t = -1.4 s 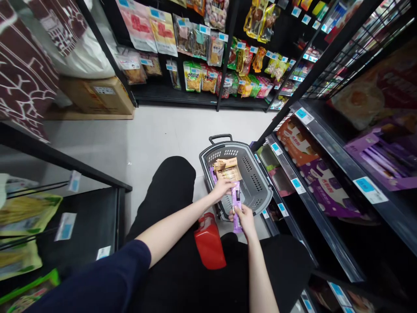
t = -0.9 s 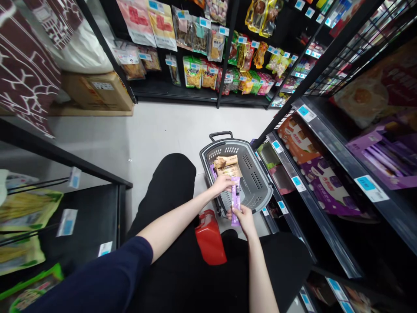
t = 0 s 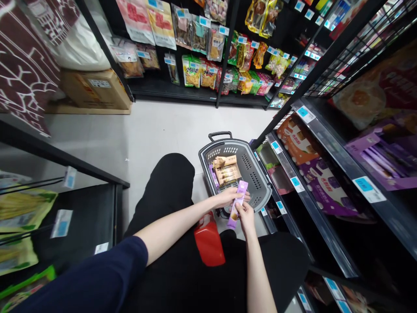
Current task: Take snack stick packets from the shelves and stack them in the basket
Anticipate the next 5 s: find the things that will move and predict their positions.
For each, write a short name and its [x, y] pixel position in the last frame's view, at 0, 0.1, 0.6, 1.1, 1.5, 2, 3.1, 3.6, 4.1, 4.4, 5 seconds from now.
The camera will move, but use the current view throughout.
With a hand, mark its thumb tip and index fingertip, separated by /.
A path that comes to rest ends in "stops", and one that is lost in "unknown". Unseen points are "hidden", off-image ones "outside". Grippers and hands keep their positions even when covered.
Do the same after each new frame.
purple snack stick packet: [238, 203] [238, 203] [232, 190] [243, 186] [252, 212] [246, 207] [251, 208] [243, 199] hidden hidden hidden
left hand: [245, 195]/[248, 195] [245, 192]/[248, 194] [237, 177]/[239, 177] [233, 178]/[235, 175] [246, 215]/[255, 202] [250, 217]/[251, 219] [238, 203]/[242, 195] [215, 161]/[217, 159] [216, 161]/[217, 160] [223, 162]/[224, 161] [225, 164]/[226, 164]
right hand: [236, 203]/[234, 203] [234, 203]/[233, 204] [230, 206]/[228, 206] [262, 199]/[260, 200] [264, 200]/[263, 204] [261, 193]/[259, 197] [266, 219]/[267, 213] [250, 208]/[250, 208] [260, 177]/[259, 176] [368, 159]/[370, 155] [387, 152]/[391, 149]

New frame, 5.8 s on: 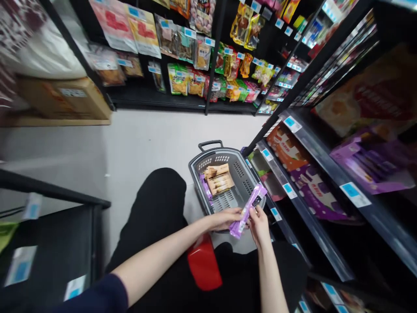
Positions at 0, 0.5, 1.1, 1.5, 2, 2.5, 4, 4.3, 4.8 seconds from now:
pair of purple snack stick packets: [248, 210] [245, 215] [251, 211] [248, 220] [251, 210] [251, 214] [250, 212] [251, 211] [246, 208]
left hand: [243, 217]/[249, 213] [240, 219]/[244, 210] [245, 221]/[242, 223] [245, 219]/[243, 229] [245, 220]/[239, 222] [246, 230]/[242, 227] [245, 211]/[243, 219] [244, 212]/[242, 204] [247, 219]/[245, 207]
right hand: [252, 207]/[250, 204] [247, 211]/[247, 210] [266, 207]/[264, 206] [277, 209]/[272, 207] [246, 212]/[246, 205] [272, 207]/[266, 205] [253, 208]/[250, 205] [261, 207]/[258, 206] [245, 207]/[244, 206]

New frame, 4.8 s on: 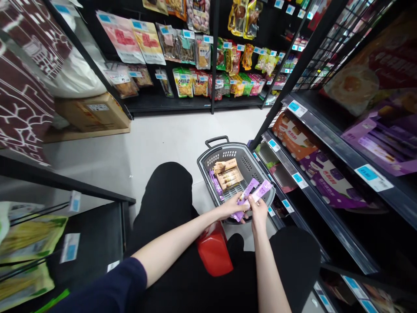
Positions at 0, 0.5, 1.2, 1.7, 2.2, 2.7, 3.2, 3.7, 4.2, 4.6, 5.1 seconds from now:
pair of purple snack stick packets: [251, 197] [252, 201] [254, 202] [256, 202] [249, 197] [256, 204] [257, 209] [255, 198] [258, 203] [254, 208] [251, 206]
left hand: [250, 207]/[250, 197] [251, 214]/[251, 207] [250, 202]/[253, 212] [250, 204]/[252, 209] [250, 201]/[251, 205] [251, 212]/[248, 218] [252, 218]/[252, 220] [250, 211]/[249, 209] [252, 216]/[253, 210] [252, 223]/[255, 213] [253, 215]/[251, 214]
right hand: [249, 196]/[249, 196] [253, 197]/[251, 192] [260, 194]/[259, 191] [270, 197]/[269, 198] [259, 197]/[259, 196] [268, 194]/[264, 193] [282, 197]/[273, 191] [254, 198]/[253, 194] [275, 194]/[268, 190] [267, 194]/[275, 193] [255, 195]/[252, 195]

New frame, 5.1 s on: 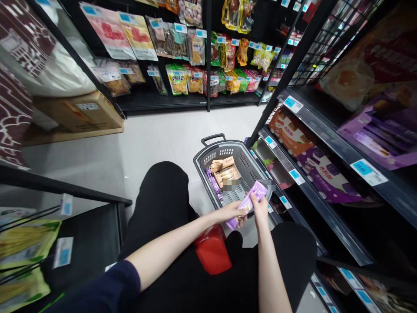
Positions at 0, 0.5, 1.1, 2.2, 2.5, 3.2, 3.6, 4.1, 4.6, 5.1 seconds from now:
pair of purple snack stick packets: [248, 203] [247, 199] [240, 200] [240, 198] [232, 194] [193, 163] [217, 165] [229, 192] hidden hidden
left hand: [250, 213]/[248, 212] [242, 193]/[244, 201] [247, 207]/[245, 198] [245, 200]/[245, 202] unknown

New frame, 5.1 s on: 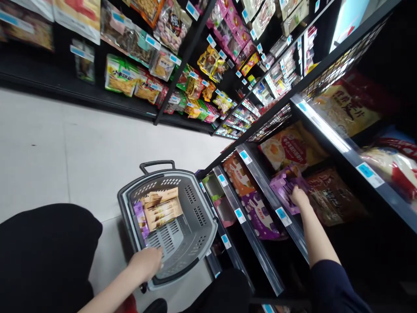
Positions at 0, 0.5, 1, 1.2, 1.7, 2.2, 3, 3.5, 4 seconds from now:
pair of purple snack stick packets: hidden hidden [319, 182] [266, 215] [200, 262] [201, 281] [197, 252] [201, 259] [203, 261]
left hand: [158, 263]/[160, 254] [157, 261]/[160, 254] [165, 259]/[166, 254] [195, 250]/[198, 248] [196, 297]/[196, 290] [195, 311]/[184, 311] [191, 252]/[188, 256] [198, 268]/[196, 270] [195, 281]/[196, 258]
right hand: [291, 194]/[295, 188] [289, 190]/[291, 185] [312, 180]/[312, 180] [270, 211]/[266, 208] [190, 271]/[197, 260] [219, 254]/[216, 251] [213, 249]/[211, 248] [216, 250]/[207, 247] [205, 254]/[205, 249]

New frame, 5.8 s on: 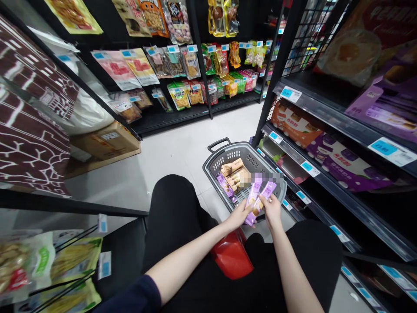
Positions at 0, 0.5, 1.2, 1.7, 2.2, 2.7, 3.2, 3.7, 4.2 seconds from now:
pair of purple snack stick packets: [257, 199] [257, 198] [256, 195] [251, 202] [243, 196] hidden hidden hidden hidden
left hand: [255, 206]/[254, 204] [255, 203]/[256, 204] [255, 206]/[253, 193] [258, 218]/[258, 210] [245, 236]/[246, 223] [235, 217]/[238, 212] [234, 214]/[237, 208] [232, 213]/[236, 207] [238, 209]/[240, 205]
right hand: [260, 195]/[262, 194] [264, 194]/[260, 195] [254, 198]/[255, 196] [248, 203]/[250, 201] [240, 195]/[240, 195] [270, 162]/[269, 161] [400, 108]/[404, 96] [393, 107]/[388, 101] outside

